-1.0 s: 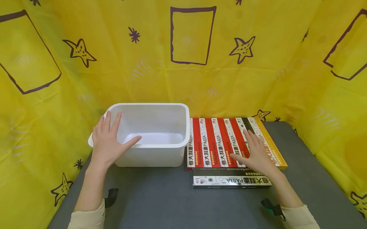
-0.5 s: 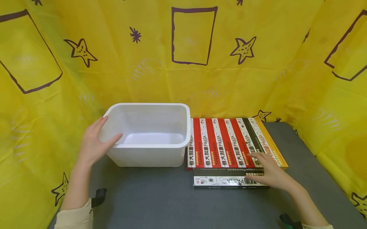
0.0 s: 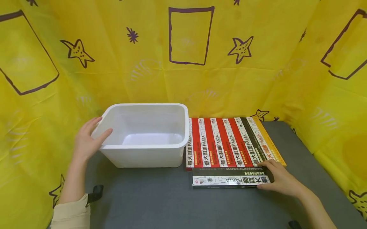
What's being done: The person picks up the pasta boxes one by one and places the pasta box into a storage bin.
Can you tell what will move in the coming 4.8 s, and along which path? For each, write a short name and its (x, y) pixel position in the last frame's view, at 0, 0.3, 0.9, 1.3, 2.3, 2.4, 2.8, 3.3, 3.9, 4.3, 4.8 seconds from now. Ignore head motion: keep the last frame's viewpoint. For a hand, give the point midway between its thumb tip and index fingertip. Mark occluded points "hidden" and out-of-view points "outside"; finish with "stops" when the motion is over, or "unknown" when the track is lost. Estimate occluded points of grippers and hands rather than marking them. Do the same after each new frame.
black pasta box: (231, 177) (231, 177) (232, 179) (232, 180) (224, 173) (222, 170) (200, 137) (183, 134) (171, 132) (169, 135) hidden
left hand: (101, 123) (104, 122) (108, 125) (107, 126) unknown
right hand: (256, 177) (258, 179) (258, 183) (259, 185) (257, 167) (257, 162) (238, 136) (214, 128) (196, 121) (183, 125) (177, 130)

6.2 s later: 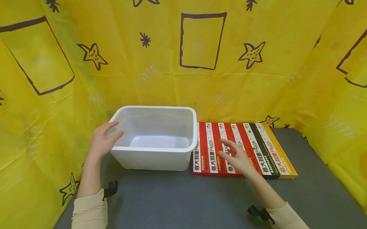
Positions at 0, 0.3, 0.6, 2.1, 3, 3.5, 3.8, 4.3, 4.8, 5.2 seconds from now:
yellow pasta box: (275, 148) (275, 148) (275, 148) (274, 146) (276, 147) (276, 147) (277, 147) (281, 145) (286, 140) (272, 131)
right hand: (217, 147) (227, 153) (236, 155) (283, 165) (292, 166) (289, 171) (293, 169) (301, 160) (305, 155) (295, 145)

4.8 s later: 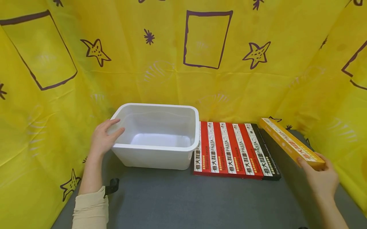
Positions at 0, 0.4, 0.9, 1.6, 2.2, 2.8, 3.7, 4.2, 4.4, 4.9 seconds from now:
yellow pasta box: (290, 142) (276, 133) (248, 126) (206, 128) (190, 127) (183, 130) (160, 140) stops
right hand: (307, 157) (298, 148) (275, 138) (235, 131) (207, 123) (194, 120) (189, 124) (201, 130) (207, 133) (220, 143)

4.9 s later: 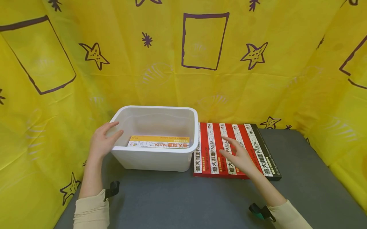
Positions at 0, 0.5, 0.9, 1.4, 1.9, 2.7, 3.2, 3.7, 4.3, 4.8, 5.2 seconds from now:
black pasta box: (262, 149) (262, 149) (262, 149) (262, 149) (262, 150) (262, 149) (263, 150) (264, 149) (266, 148) (267, 145) (269, 144)
right hand: (220, 144) (238, 153) (253, 158) (268, 164) (272, 168) (272, 169) (273, 170) (273, 172) (280, 165) (282, 159) (284, 156)

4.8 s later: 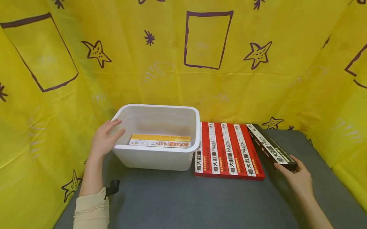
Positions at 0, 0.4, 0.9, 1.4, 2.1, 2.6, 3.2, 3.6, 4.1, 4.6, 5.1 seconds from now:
black pasta box: (270, 146) (272, 145) (276, 144) (266, 136) (240, 125) (213, 131) (193, 132) (187, 134) (178, 136) (166, 139) (158, 144)
right hand: (284, 161) (287, 157) (295, 155) (292, 148) (274, 134) (250, 130) (226, 124) (212, 123) (200, 127) (192, 133) (196, 136)

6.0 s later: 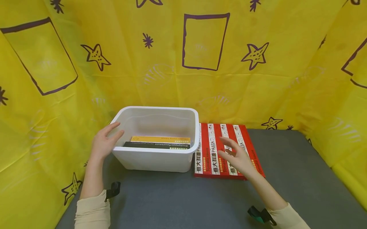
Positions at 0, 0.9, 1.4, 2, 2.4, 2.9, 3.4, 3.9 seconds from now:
right hand: (218, 146) (235, 156) (249, 159) (254, 164) (254, 167) (248, 169) (248, 169) (251, 169)

